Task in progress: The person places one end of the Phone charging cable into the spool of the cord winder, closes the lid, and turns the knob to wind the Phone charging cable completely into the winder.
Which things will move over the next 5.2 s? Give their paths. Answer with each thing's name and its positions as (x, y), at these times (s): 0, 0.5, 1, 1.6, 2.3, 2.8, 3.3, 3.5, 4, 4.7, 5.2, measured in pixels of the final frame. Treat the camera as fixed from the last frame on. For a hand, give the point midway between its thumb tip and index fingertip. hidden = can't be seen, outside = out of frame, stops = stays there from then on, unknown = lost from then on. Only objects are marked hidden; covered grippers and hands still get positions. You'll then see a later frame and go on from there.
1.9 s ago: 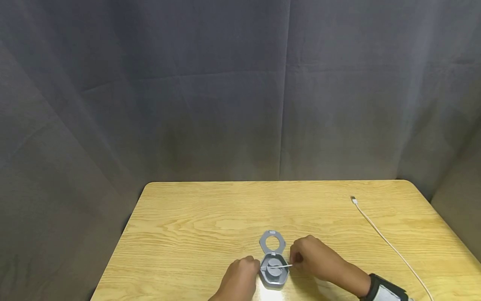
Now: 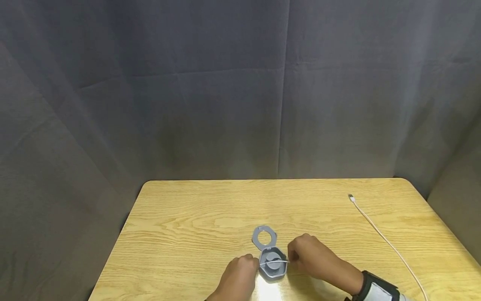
right hand: (290, 257) (288, 253) (287, 254) (288, 251) (289, 256) (289, 259) (288, 251) stops

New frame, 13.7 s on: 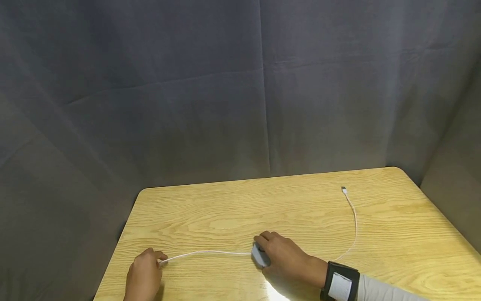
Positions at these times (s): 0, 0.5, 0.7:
gray hexagonal cord winder: (260, 254) (262, 242) (263, 218)
white phone charging cable: (240, 253) (240, 239) (240, 218)
right hand: (258, 247) (259, 234) (258, 216)

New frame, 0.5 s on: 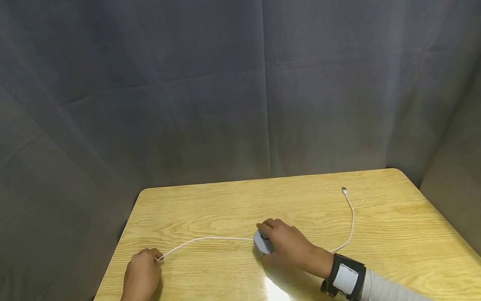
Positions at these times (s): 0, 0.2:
gray hexagonal cord winder: (263, 242) (264, 218)
white phone charging cable: (242, 239) (242, 217)
right hand: (260, 235) (260, 217)

